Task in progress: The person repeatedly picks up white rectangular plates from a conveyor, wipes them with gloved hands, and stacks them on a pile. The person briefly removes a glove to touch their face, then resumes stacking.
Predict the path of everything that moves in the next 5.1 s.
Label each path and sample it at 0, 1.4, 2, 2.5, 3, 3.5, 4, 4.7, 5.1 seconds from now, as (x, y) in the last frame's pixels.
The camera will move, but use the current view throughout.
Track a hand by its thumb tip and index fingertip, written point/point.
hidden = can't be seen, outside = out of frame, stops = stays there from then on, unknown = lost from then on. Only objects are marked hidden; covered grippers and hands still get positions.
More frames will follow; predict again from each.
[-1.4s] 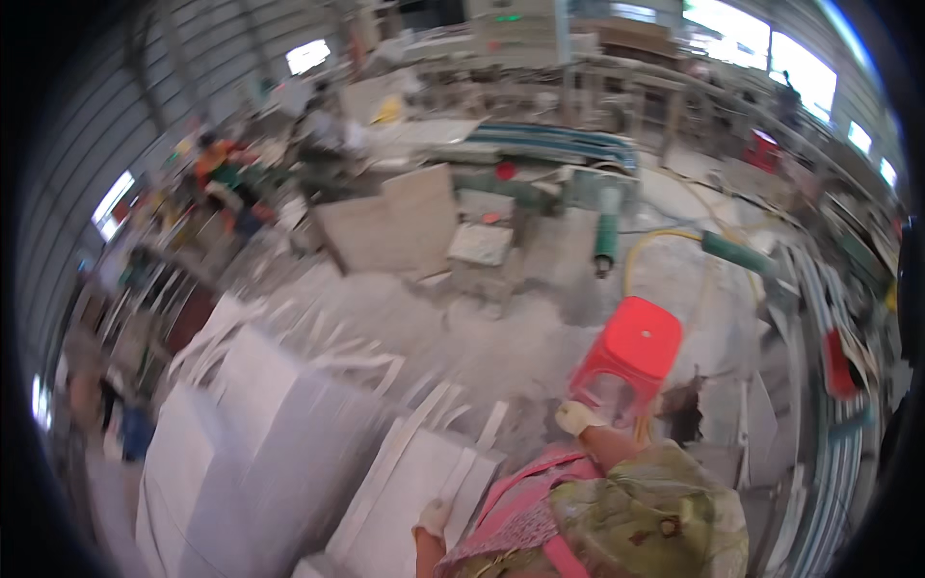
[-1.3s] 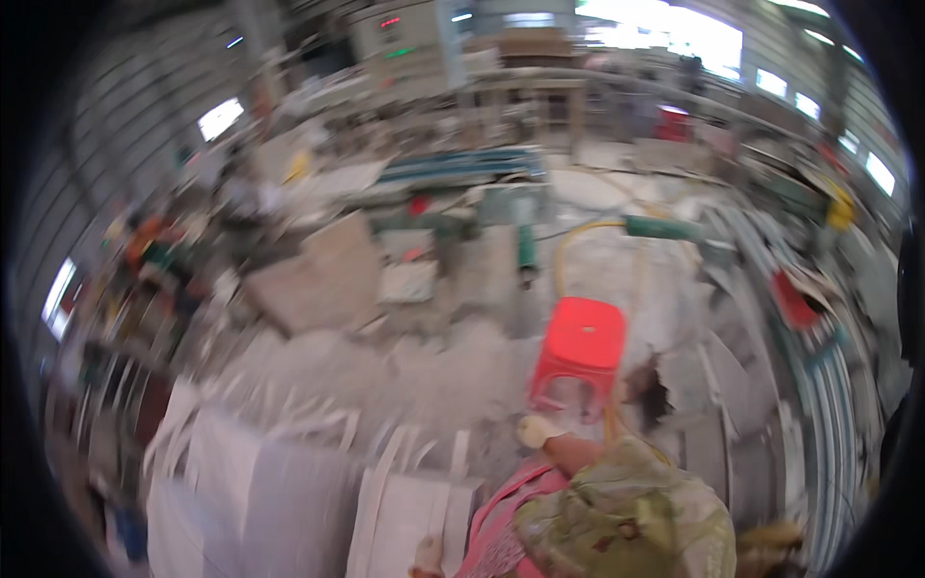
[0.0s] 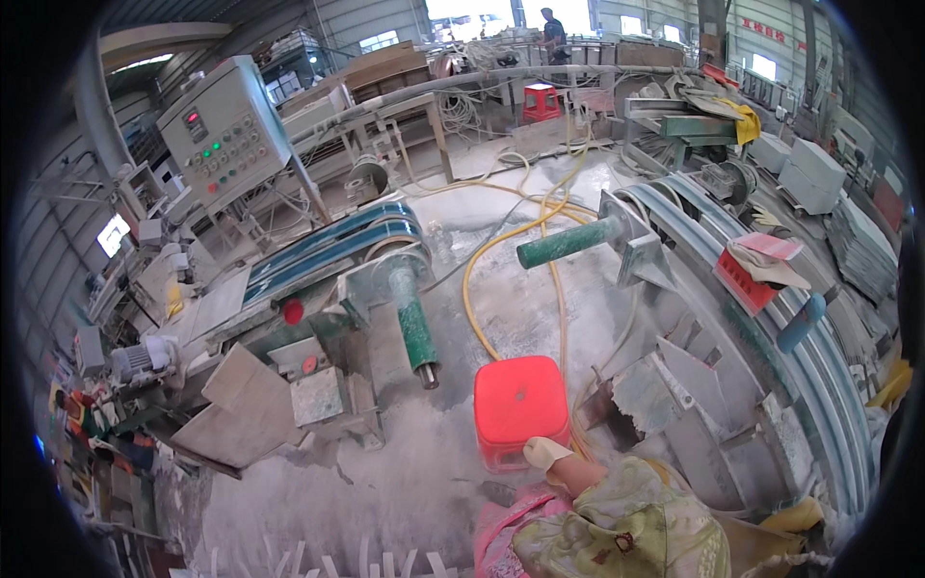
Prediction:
left hand: (430, 538)/(430, 543) (316, 485)/(331, 494) (330, 514)/(344, 518) (284, 507)/(298, 513) (272, 503)/(285, 505) (246, 456)/(257, 464) (257, 427)/(267, 434) (230, 339)/(236, 341) (222, 305)/(219, 305)
right hand: (524, 448)/(525, 450) (397, 385)/(404, 388) (347, 381)/(356, 383) (310, 381)/(315, 384) (313, 382)/(319, 386) (280, 370)/(282, 372) (345, 382)/(351, 388) (347, 344)/(347, 350) (289, 280)/(290, 287)

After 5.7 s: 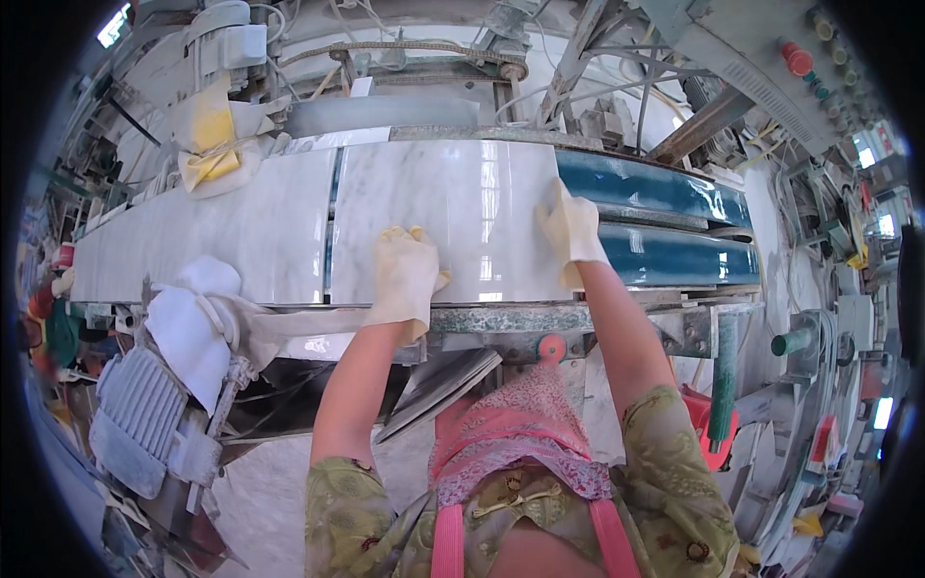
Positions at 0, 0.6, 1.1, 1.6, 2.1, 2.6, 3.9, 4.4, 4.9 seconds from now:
white rectangular stone plate: (538, 220) (529, 193) (544, 191) (549, 197) (503, 187) (500, 183) (504, 186) (508, 188) (515, 199)
white rectangular stone plate: (480, 220) (480, 220) (479, 221) (470, 202) (491, 188) hidden hidden hidden hidden
white rectangular stone plate: (360, 223) (360, 223) (360, 223) (360, 223) (360, 223) (360, 223) (358, 207) (492, 190) hidden
left hand: (436, 271)/(412, 244) (435, 264)/(411, 234) (516, 206)/(479, 172) (475, 172)/(464, 178) (495, 182)/(473, 171) (451, 190)/(432, 179) (358, 173)/(358, 173) (454, 164)/(449, 165) (360, 208)/(325, 193)
right hand: (543, 205)/(556, 186) (525, 221)/(530, 201) (553, 227)/(554, 208) (554, 223)/(555, 215) (503, 216)/(512, 188) (514, 223)/(526, 189) (509, 217)/(526, 190) (506, 223)/(532, 186) (522, 224)/(545, 189)

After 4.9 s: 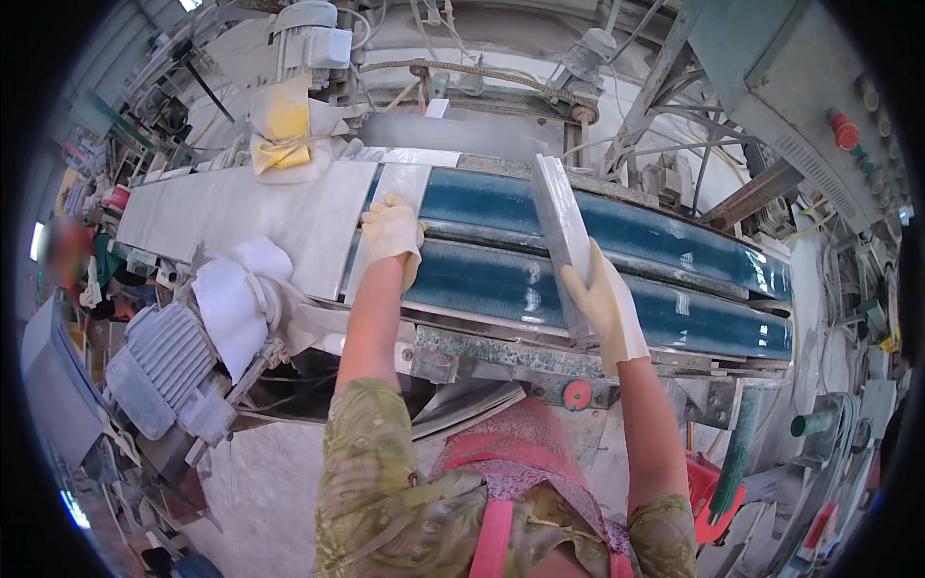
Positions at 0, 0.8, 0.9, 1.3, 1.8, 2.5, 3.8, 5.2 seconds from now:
white rectangular stone plate: (565, 243) (569, 238) (570, 238) (579, 241) (582, 241) (584, 241) (587, 242) (593, 237)
white rectangular stone plate: (387, 231) (541, 245) hidden hidden hidden hidden hidden hidden
left hand: (418, 225)/(387, 203) (518, 196)/(519, 195) (450, 181)/(444, 176) (380, 184)/(362, 167) (387, 170)/(378, 161) (525, 251)/(519, 236) (541, 304)/(548, 273) (547, 299)/(549, 276)
right hand: (568, 268)/(595, 237) (573, 271)/(605, 235) (581, 273)/(608, 235) (595, 284)/(619, 245) (600, 282)/(622, 246) (598, 279)/(621, 243) (597, 268)/(622, 237) (586, 238)/(610, 221)

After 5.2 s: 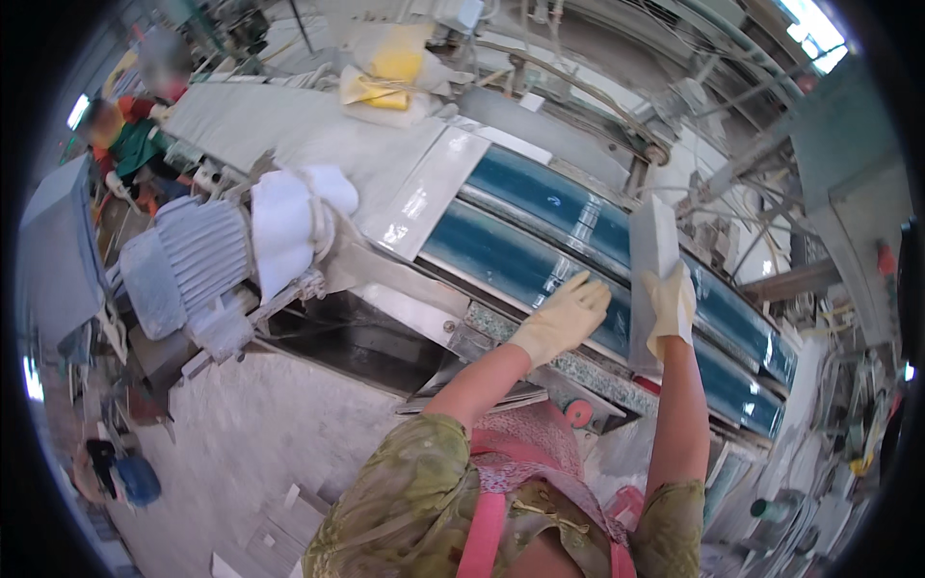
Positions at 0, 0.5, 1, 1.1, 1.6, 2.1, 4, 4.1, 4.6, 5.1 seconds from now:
white rectangular stone plate: (653, 275) (588, 297) (613, 321) (608, 323) (598, 308) (638, 330) outside outside outside outside
left hand: (600, 316)/(608, 297) (560, 300)/(564, 244) (560, 300)/(575, 250) (551, 296)/(563, 244) (532, 298)/(546, 253) (633, 361)/(650, 323) outside outside outside outside
right hand: (648, 273)/(671, 266) (609, 331)/(621, 286) (644, 368)/(687, 344) (644, 370)/(685, 343) (633, 359)/(659, 336) (646, 362)/(659, 343) outside outside outside outside

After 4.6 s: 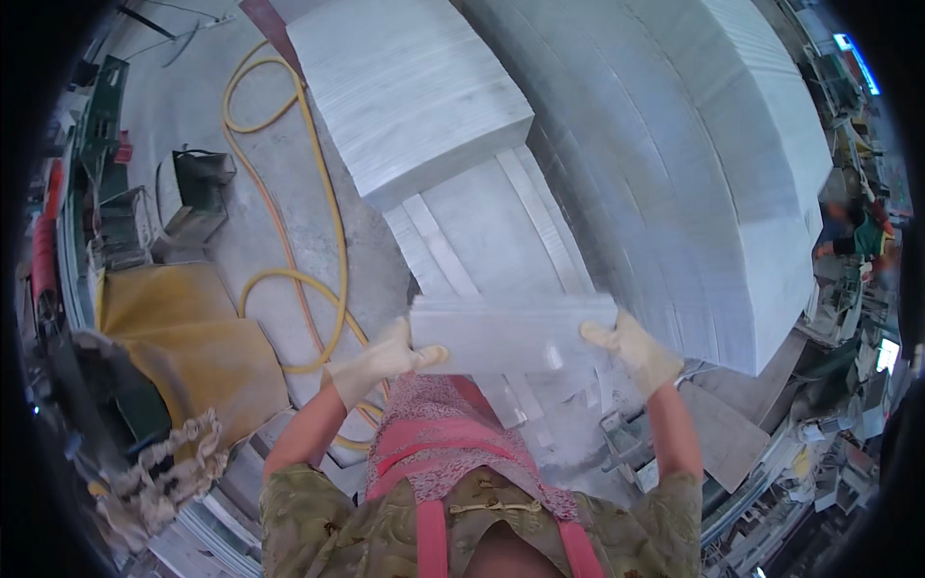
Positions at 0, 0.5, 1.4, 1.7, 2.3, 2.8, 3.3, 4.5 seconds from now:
white rectangular stone plate: (512, 334) (467, 195) (464, 182) stops
left hand: (442, 352)/(440, 328) (396, 230)/(377, 213) (368, 200)/(362, 189) (353, 173)/(381, 172) (341, 216)/(338, 214) (625, 447)/(629, 444) (643, 565)/(665, 537) unknown
right hand: (583, 328)/(586, 305) (538, 169)/(534, 135) (550, 135)/(550, 112) (536, 111)/(537, 115) (574, 152)/(574, 145) (632, 423)/(614, 393) (680, 504)/(674, 471) outside/(696, 573)

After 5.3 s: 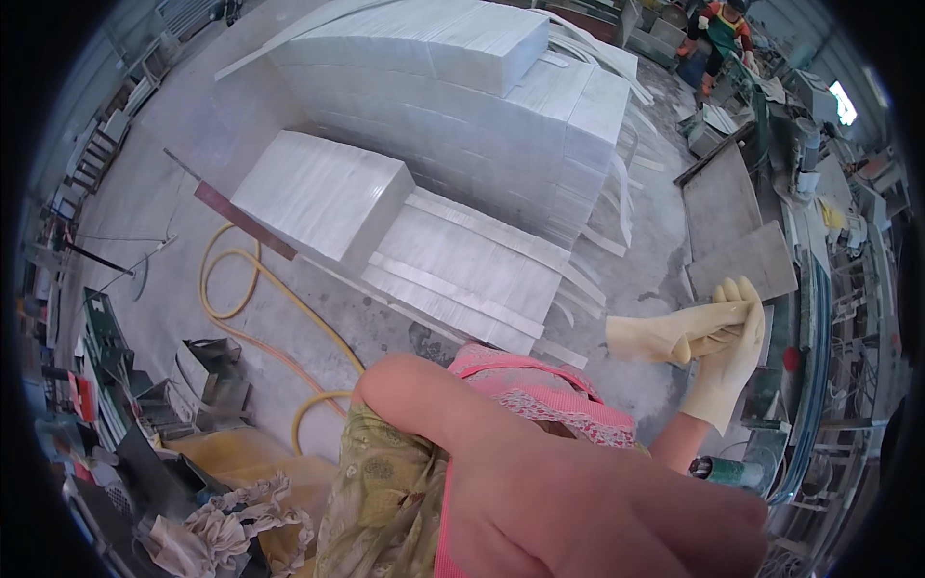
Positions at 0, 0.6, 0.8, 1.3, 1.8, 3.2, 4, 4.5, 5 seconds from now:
right hand: (763, 309)/(746, 285) (750, 310)/(732, 289) (749, 318)/(734, 298) (742, 309)/(727, 290) (741, 307)/(725, 286) (741, 311)/(725, 290) (747, 394)/(735, 372) (781, 423)/(776, 408) (797, 419)/(791, 406)

